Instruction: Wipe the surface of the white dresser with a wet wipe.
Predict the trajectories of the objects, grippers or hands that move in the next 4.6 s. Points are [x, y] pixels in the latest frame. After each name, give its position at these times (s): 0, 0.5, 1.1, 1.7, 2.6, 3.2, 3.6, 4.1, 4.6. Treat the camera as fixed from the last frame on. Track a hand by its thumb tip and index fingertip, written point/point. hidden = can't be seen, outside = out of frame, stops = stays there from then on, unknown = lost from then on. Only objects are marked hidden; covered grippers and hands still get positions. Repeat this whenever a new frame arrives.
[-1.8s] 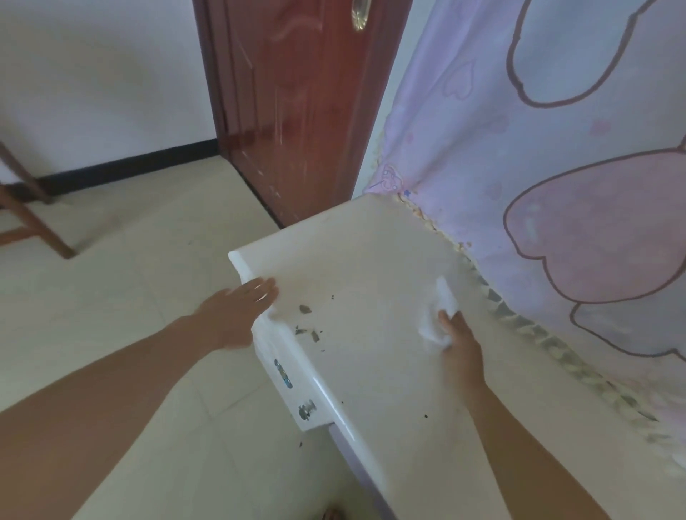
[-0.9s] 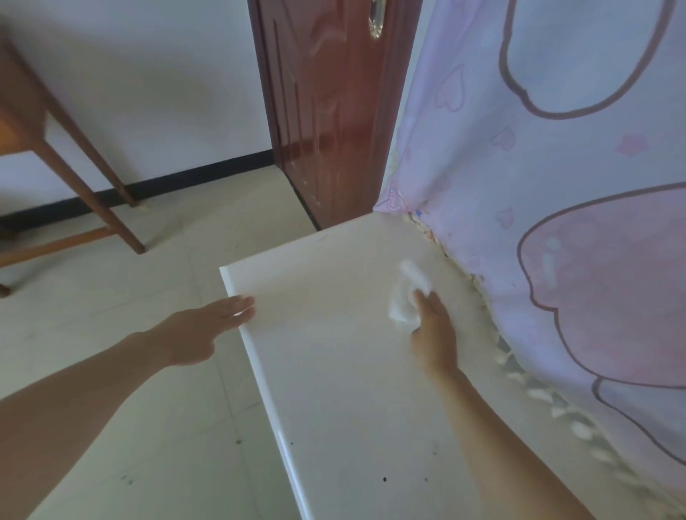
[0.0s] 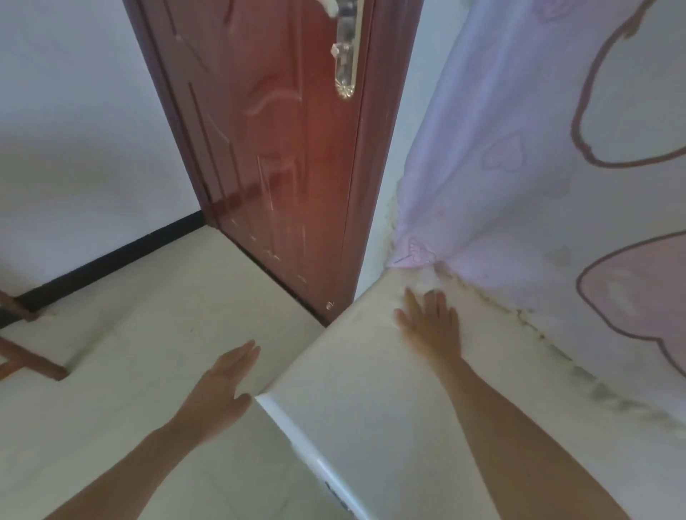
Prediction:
white wet wipe: [420, 283] [378, 413] outside [525, 379] [326, 349] outside outside outside outside
left hand: [244, 384]/[251, 330] [349, 342]/[357, 304] [487, 462]/[478, 430] [440, 380]/[420, 359] [294, 377]/[293, 359] outside outside outside outside
right hand: [403, 308]/[410, 318] [359, 473]/[380, 446] outside [526, 425]/[511, 369] [300, 420]/[319, 363] outside outside outside outside

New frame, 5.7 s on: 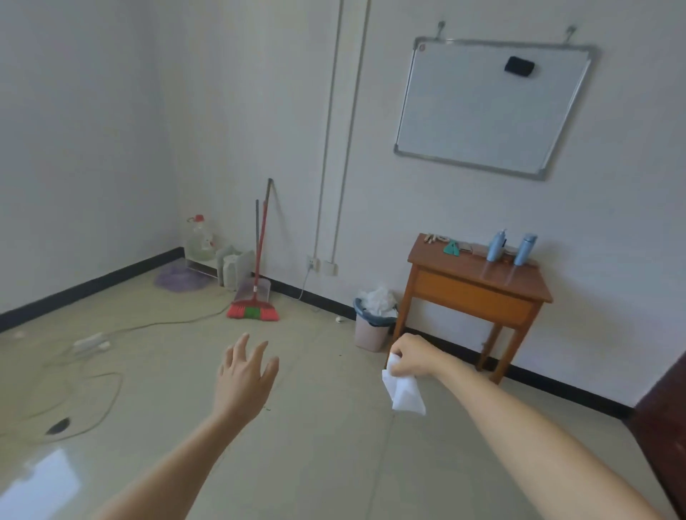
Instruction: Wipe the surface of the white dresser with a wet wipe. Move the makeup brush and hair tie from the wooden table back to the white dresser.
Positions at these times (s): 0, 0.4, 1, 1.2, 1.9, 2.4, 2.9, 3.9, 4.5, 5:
white wet wipe: [402, 389] [385, 302] [378, 264] [380, 254] [387, 253] [377, 239] hidden hidden hidden hidden
left hand: [273, 353]/[265, 335] [313, 268]/[307, 259] [312, 237]/[308, 230] [322, 219]/[318, 215] [361, 225]/[359, 222] [350, 221]/[350, 219] [375, 213]/[378, 212] [415, 239]/[416, 239] [418, 239]/[418, 237] [433, 238]/[426, 240]
right hand: [401, 368]/[406, 355] [382, 285]/[382, 287] [378, 253]/[377, 248] [380, 244]/[378, 238] [389, 244]/[386, 245] [385, 226]/[390, 230] [405, 218]/[410, 221] [449, 250]/[451, 251] [437, 242]/[438, 241] [438, 235]/[439, 234]

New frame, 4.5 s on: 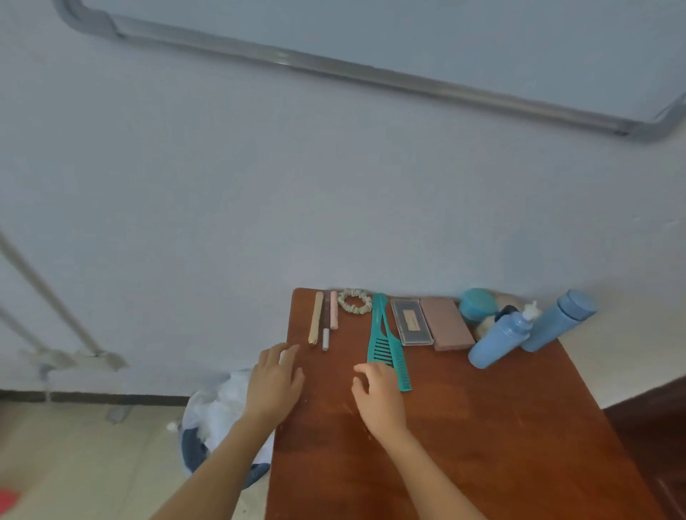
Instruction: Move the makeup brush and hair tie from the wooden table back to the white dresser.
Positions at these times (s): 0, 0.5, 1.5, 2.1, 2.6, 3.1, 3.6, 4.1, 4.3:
gold and brown makeup pencils: [319, 318] [319, 318] [315, 306] [314, 316] [310, 297] [468, 457] hidden hidden hidden
pink makeup stick: [333, 310] [333, 310] [335, 303] [336, 308] [354, 301] outside hidden hidden hidden
left hand: [295, 366]/[293, 344] [339, 343]/[319, 329] [311, 320]/[302, 314] [318, 329]/[306, 313] [312, 317]/[314, 292] [440, 497]/[478, 442] unknown
right hand: [355, 373]/[354, 359] [349, 315]/[348, 301] [347, 309]/[343, 300] [346, 310]/[341, 302] [361, 320]/[359, 303] outside unknown

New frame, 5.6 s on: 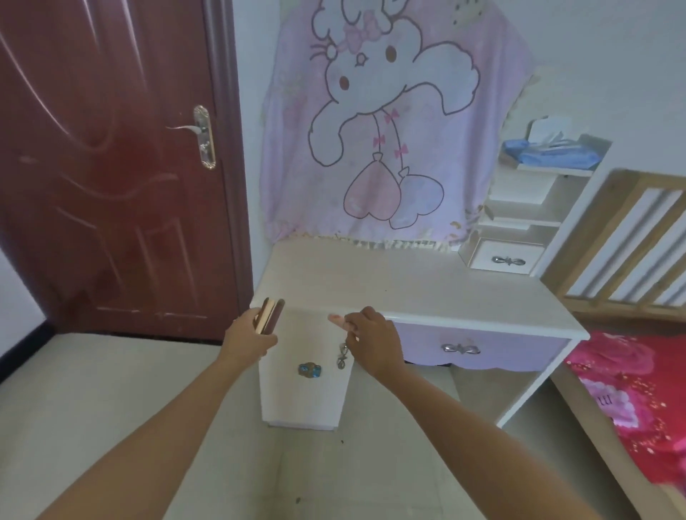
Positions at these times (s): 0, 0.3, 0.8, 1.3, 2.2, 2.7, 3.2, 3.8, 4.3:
gold and brown makeup pencils: [269, 316] [274, 256] [292, 244] stops
pink makeup stick: [340, 322] [334, 256] [330, 248] [326, 243] [313, 240] [305, 238] stops
left hand: [272, 339]/[268, 314] [279, 272]/[274, 259] [295, 256]/[289, 247] [297, 248]/[291, 240] [294, 244]/[292, 239] [295, 244]/[291, 245] [299, 243]/[292, 241] [288, 241]/[286, 249] [278, 247]/[278, 255]
right hand: [356, 327]/[350, 319] [343, 262]/[341, 258] [337, 250]/[335, 251] [332, 244]/[331, 247] [317, 242]/[318, 246] [309, 240]/[310, 243] [308, 235]/[309, 242] [313, 239]/[308, 232] [317, 254]/[312, 246]

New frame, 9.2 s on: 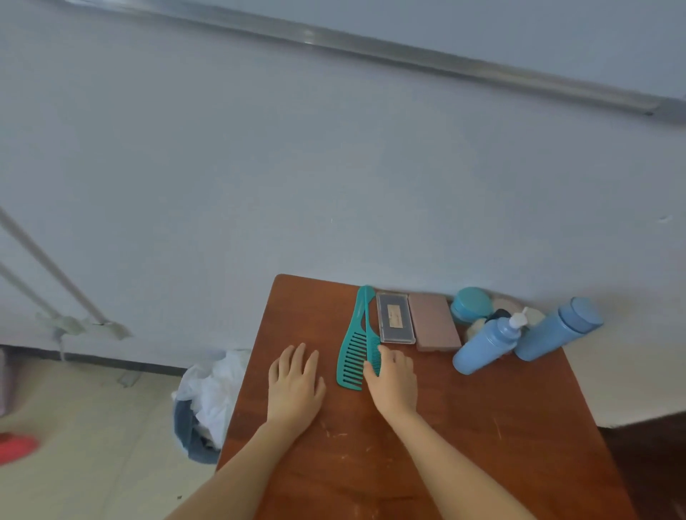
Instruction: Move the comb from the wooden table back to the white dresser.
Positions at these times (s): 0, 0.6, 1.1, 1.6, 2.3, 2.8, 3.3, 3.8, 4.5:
teal wide-tooth comb: [355, 341] [355, 341] [343, 321] [331, 310] [524, 514] hidden hidden hidden hidden
teal rat-tail comb: [372, 341] [373, 335] [396, 331] [400, 332] outside hidden hidden hidden hidden
left hand: [323, 388]/[315, 373] [370, 362]/[343, 331] [350, 353]/[316, 320] [335, 354]/[309, 319] outside/[470, 494] unknown
right hand: [368, 355]/[377, 341] [380, 355]/[390, 328] [403, 356]/[411, 330] [408, 383]/[414, 356] outside unknown

